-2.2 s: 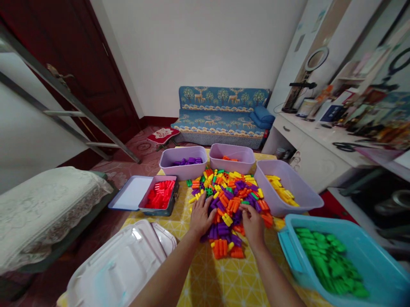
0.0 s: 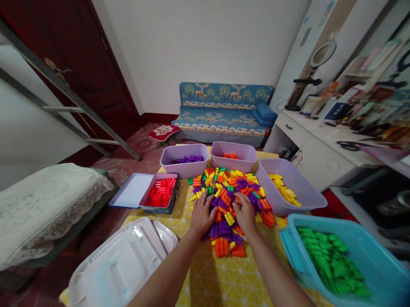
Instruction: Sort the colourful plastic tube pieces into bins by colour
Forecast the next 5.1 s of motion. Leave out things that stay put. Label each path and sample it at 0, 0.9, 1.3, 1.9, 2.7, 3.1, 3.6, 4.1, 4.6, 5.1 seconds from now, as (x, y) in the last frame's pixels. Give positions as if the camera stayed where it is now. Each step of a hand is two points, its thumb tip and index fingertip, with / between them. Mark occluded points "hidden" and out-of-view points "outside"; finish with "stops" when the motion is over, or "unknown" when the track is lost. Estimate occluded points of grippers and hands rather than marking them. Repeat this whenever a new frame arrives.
purple tube piece: hidden (231, 202) (210, 166) hidden hidden hidden hidden hidden hidden hidden
green tube piece: hidden hidden hidden hidden (247, 207) (305, 217) hidden hidden hidden hidden
right hand: (235, 202)/(233, 194) (233, 205)/(231, 206) (218, 172)/(217, 170) (219, 203)/(215, 198) (248, 208)/(248, 207) (299, 217)/(298, 219) (287, 219)/(277, 208) (250, 217)/(254, 208) (250, 216)/(243, 205) (249, 216)/(245, 209)

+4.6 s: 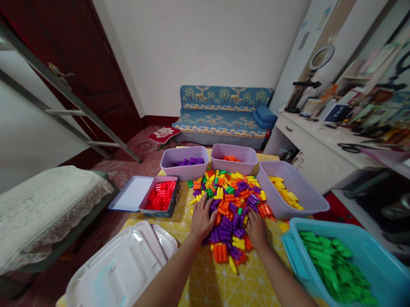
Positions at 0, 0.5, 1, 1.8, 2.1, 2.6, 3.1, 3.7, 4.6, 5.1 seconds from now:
left hand: (215, 211)/(214, 199) (215, 211)/(214, 200) (215, 211)/(214, 200) (215, 211)/(214, 200) (215, 211)/(214, 200) (215, 211)/(214, 200) (213, 211)/(213, 199) (224, 214)/(227, 203) (224, 206)/(224, 203) (224, 205)/(222, 201)

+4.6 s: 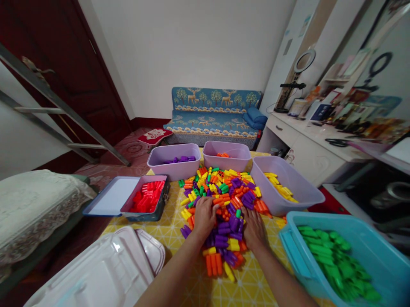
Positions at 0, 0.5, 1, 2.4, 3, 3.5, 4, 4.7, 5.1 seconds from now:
orange tube piece: hidden (216, 206) (206, 188) hidden hidden hidden hidden hidden hidden
orange tube piece: hidden hidden hidden hidden (210, 195) (212, 186) hidden hidden hidden
left hand: (217, 204)/(217, 201) (217, 202)/(215, 199) (211, 187)/(206, 186) (223, 205)/(225, 198) (207, 191)/(205, 190) (210, 185)/(207, 181) (209, 149)/(207, 148) (198, 199)/(197, 194) (182, 195)/(179, 185)

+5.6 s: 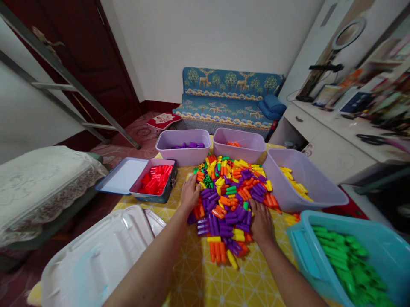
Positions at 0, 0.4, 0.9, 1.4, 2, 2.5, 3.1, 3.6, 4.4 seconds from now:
green tube piece: hidden hidden hidden (229, 162) (224, 162) (228, 163) (223, 164) (221, 170) (218, 181)
right hand: (250, 211)/(249, 199) (254, 212)/(251, 196) (245, 169)/(245, 164) (227, 173)/(233, 169) (219, 162)/(218, 161) (206, 175)/(211, 174) (224, 168)/(223, 158) (219, 170)/(224, 165) (218, 184)/(216, 179)

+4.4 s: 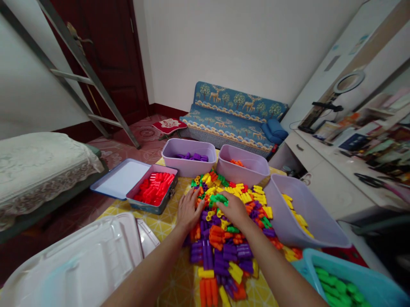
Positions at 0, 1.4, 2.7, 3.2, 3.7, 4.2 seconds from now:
green tube piece: (219, 200) (328, 262) hidden hidden hidden hidden
right hand: (219, 202)/(217, 196) (325, 264)/(324, 256) (213, 230)/(217, 212) (201, 222)/(208, 200) (236, 201)/(234, 192) (239, 202)/(236, 198)

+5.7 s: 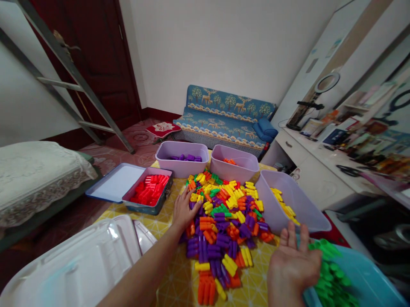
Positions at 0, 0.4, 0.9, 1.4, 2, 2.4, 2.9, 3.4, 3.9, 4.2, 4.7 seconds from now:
purple tube piece: hidden hidden hidden hidden hidden hidden hidden (216, 203) (222, 204) (234, 204) hidden
right hand: (317, 248)/(312, 229) (267, 226)/(264, 223) (256, 234)/(255, 243) (247, 232)/(244, 223) (244, 226)/(240, 212) (242, 221)/(242, 209) (210, 210)/(212, 198) (219, 205)/(213, 200) (221, 203)/(219, 200) (233, 203)/(233, 201) (216, 191)/(215, 188)

